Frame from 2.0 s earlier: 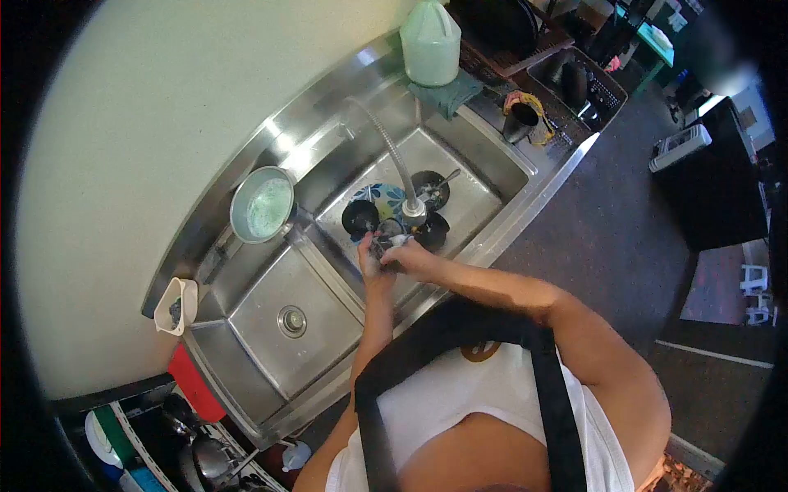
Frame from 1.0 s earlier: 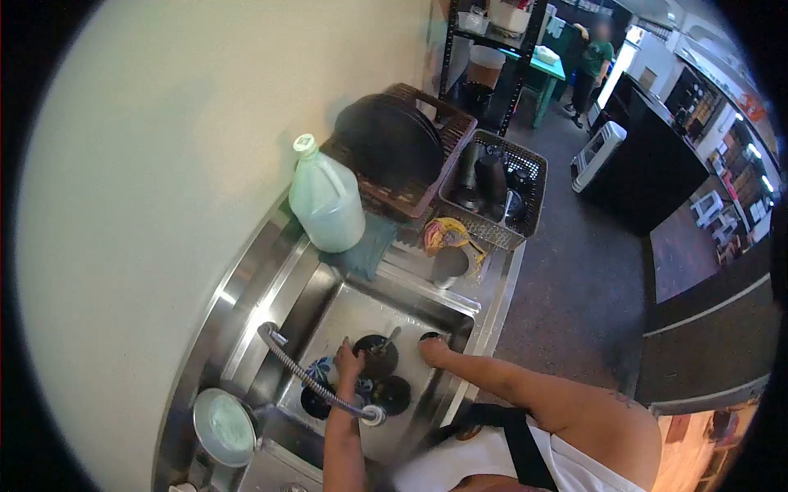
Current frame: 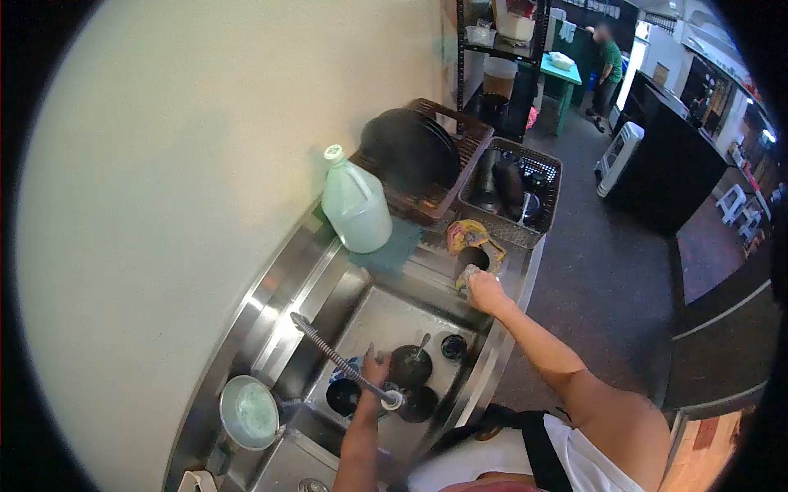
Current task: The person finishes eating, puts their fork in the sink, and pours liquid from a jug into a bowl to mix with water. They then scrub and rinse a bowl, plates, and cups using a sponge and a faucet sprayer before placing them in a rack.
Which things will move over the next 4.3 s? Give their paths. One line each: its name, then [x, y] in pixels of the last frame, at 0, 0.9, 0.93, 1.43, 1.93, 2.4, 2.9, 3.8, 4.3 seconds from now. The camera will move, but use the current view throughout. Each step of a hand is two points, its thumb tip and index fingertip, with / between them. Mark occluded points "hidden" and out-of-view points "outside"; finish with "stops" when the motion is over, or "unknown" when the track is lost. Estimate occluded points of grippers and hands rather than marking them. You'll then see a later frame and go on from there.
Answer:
yellow and green sponge: [465, 282] [326, 349] [322, 350] [344, 350] [410, 383] [415, 387] [424, 378] hidden hidden
tall steel tumbler: [472, 263] [376, 388] [376, 387] [394, 375] [424, 396] [420, 390] [417, 383] [411, 374] [423, 372]
left hand: [390, 350]/[372, 341] [343, 383]/[363, 373] [342, 383]/[363, 372] [366, 382]/[387, 375] [391, 390]/[416, 378] [411, 381]/[435, 368] [402, 378]/[420, 362] [411, 371]/[427, 365] [410, 362]/[428, 360]
right hand: [474, 293]/[470, 283] [318, 317]/[310, 338] [315, 318]/[306, 338] [335, 346]/[336, 335] [404, 392]/[402, 375] [413, 387]/[415, 376] [418, 384]/[415, 361] [446, 404]/[439, 394] [441, 396]/[436, 386]

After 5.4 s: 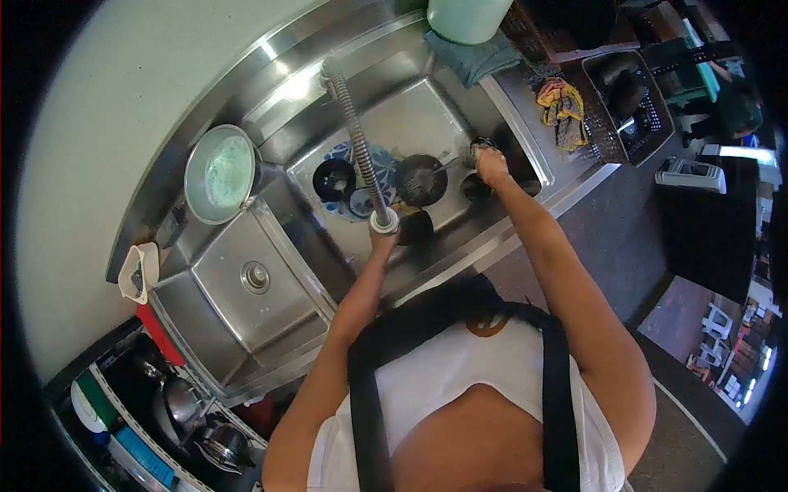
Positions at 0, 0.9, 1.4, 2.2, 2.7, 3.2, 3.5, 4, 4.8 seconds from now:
yellow and green sponge: hidden hidden hidden [400, 189] [410, 182] hidden hidden hidden [508, 153]
tall steel tumbler: [478, 151] [460, 156] [460, 156] [460, 156] [460, 156] [460, 156] [460, 156] [460, 156] [446, 151]
dark cup: [412, 226] [410, 236] [408, 243] [402, 235] [400, 231] [402, 220] [401, 206] [476, 186] hidden
left hand: [393, 211]/[392, 210] [387, 213]/[405, 209] [395, 217]/[413, 213] [420, 233]/[413, 217] [380, 213]/[399, 215] [378, 192]/[382, 187] [387, 189]/[389, 180] [448, 178]/[452, 171] [438, 153]/[435, 152]
right hand: [481, 158]/[479, 151] [387, 229]/[391, 211] [402, 220]/[411, 197] [396, 190]/[408, 183] [404, 172]/[414, 190] [396, 240]/[398, 223] [400, 210]/[403, 197] [474, 196]/[488, 186] [497, 157]/[504, 146]

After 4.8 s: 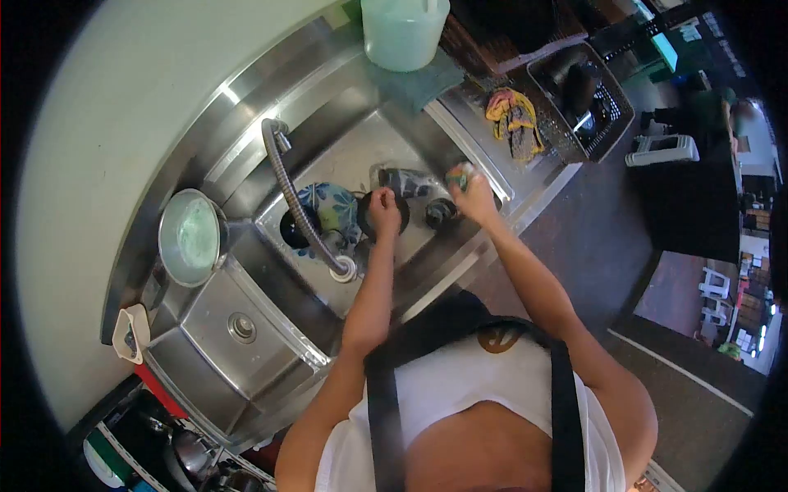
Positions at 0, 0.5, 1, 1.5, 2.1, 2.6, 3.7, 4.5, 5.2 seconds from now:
yellow and green sponge: [461, 177] [474, 188] [468, 196] hidden hidden [388, 240] hidden hidden hidden
black bowl: [383, 215] [383, 215] [370, 206] [338, 236] [300, 246] [335, 254] [358, 243] [349, 250] [344, 266]
left hand: [393, 188]/[390, 188] [433, 227]/[436, 220] [378, 233]/[377, 230] [335, 262]/[338, 250] [324, 255]/[274, 243] [321, 250]/[308, 237] [335, 240]/[330, 231] [329, 248]/[321, 235] [318, 251]/[325, 246]
right hand: [450, 184]/[456, 171] [465, 188]/[470, 177] [459, 197]/[464, 185] [367, 265]/[353, 255] [334, 270]/[326, 255] [377, 260]/[374, 231] [351, 283]/[345, 271] [338, 281]/[330, 264] [371, 266]/[349, 263]

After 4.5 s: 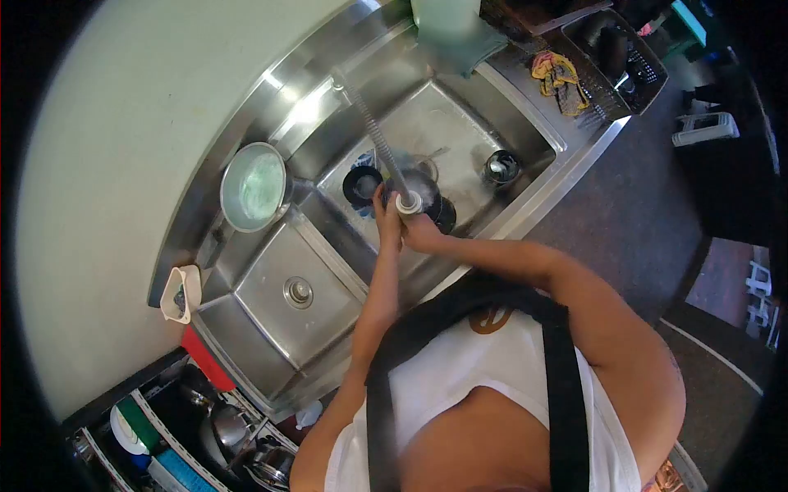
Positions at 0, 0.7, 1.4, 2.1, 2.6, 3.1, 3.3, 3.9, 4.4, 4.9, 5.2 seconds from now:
yellow and green sponge: hidden hidden hidden hidden [439, 177] [413, 175] [418, 178] [431, 189] [417, 190] [404, 191] hidden
black bowl: [412, 196] [408, 212] [413, 207] [392, 215] [395, 192] [426, 202] [418, 200] [411, 194] [419, 198] [422, 200] [431, 203]
left hand: [393, 191]/[385, 183] [382, 195]/[388, 195] [380, 197]/[392, 194] [368, 192]/[392, 205] [372, 199]/[383, 191] [424, 214]/[423, 198] [411, 203]/[410, 192] [404, 193]/[404, 186] [398, 202]/[408, 194] [406, 200]/[414, 194] [404, 198]/[429, 190]
right hand: [402, 226]/[393, 209] [434, 214]/[412, 211] [391, 218]/[387, 198] [390, 228]/[390, 219] [424, 174]/[431, 173] [411, 188]/[404, 169] [400, 206]/[398, 193] [425, 178]/[431, 180] [439, 165]/[427, 173] [403, 183]/[401, 194] [413, 203]/[411, 191]

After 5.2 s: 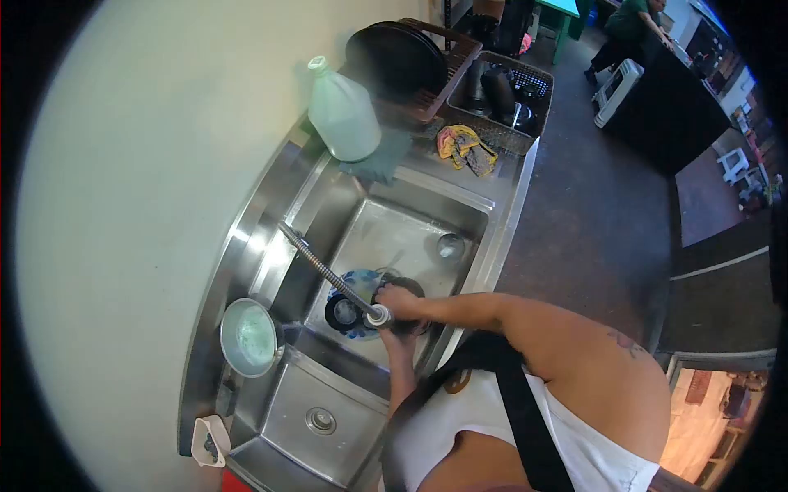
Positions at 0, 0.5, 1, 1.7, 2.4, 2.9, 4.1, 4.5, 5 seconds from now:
black bowl: [399, 306] [404, 304] [399, 303] [384, 317] [387, 312] [393, 318] [392, 315] [394, 316] [388, 309]
left hand: [375, 311]/[394, 296] [380, 309]/[399, 297] [379, 311]/[389, 302] [366, 314]/[379, 308] [361, 308]/[366, 304] [368, 305]/[382, 304] [368, 300]/[383, 300] [377, 322]/[388, 319] [371, 313]/[357, 297]
right hand: [386, 312]/[381, 302] [390, 307]/[390, 297] [391, 322]/[389, 312] [411, 329]/[400, 329] [406, 327]/[391, 329] [406, 307]/[394, 310] [404, 293]/[394, 296] [419, 280]/[404, 272] [398, 289]/[403, 293]

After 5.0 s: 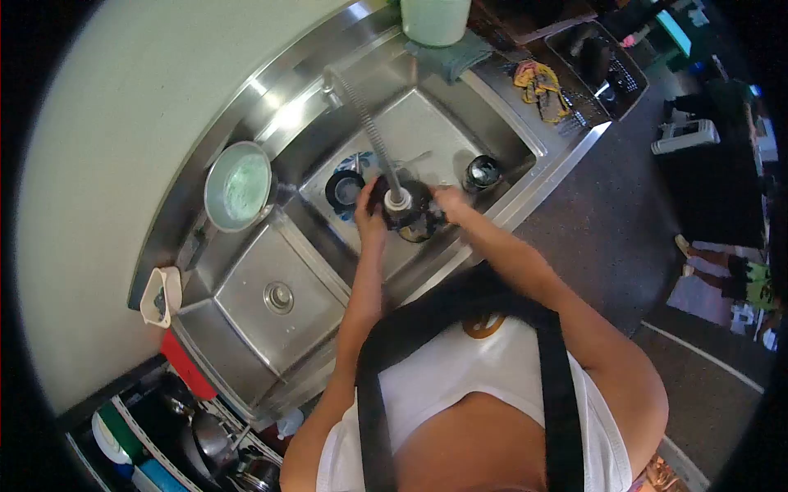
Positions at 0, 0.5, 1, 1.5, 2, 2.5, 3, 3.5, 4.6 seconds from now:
yellow and green sponge: [438, 182] [436, 185] [433, 210] [443, 229] [518, 165] [579, 111] [620, 74] [602, 61] [246, 185]
black bowl: [400, 203] [412, 214] [400, 208] [407, 217] [415, 224] [472, 165] [586, 68] [577, 48] [598, 58]
left hand: [382, 200]/[375, 177] [395, 206]/[388, 199] [383, 213]/[374, 195] [377, 200]/[365, 194] [391, 201]/[404, 198] [397, 204]/[402, 204] [391, 213]/[392, 211] [387, 212]/[379, 208] [344, 237]/[347, 230]
right hand: [419, 187]/[421, 193] [435, 184]/[433, 172] [435, 214]/[413, 189] [408, 204]/[411, 213] [416, 199]/[424, 202] [482, 143]/[487, 134] [605, 86]/[603, 78] [570, 66]/[565, 47] [235, 210]/[230, 201]

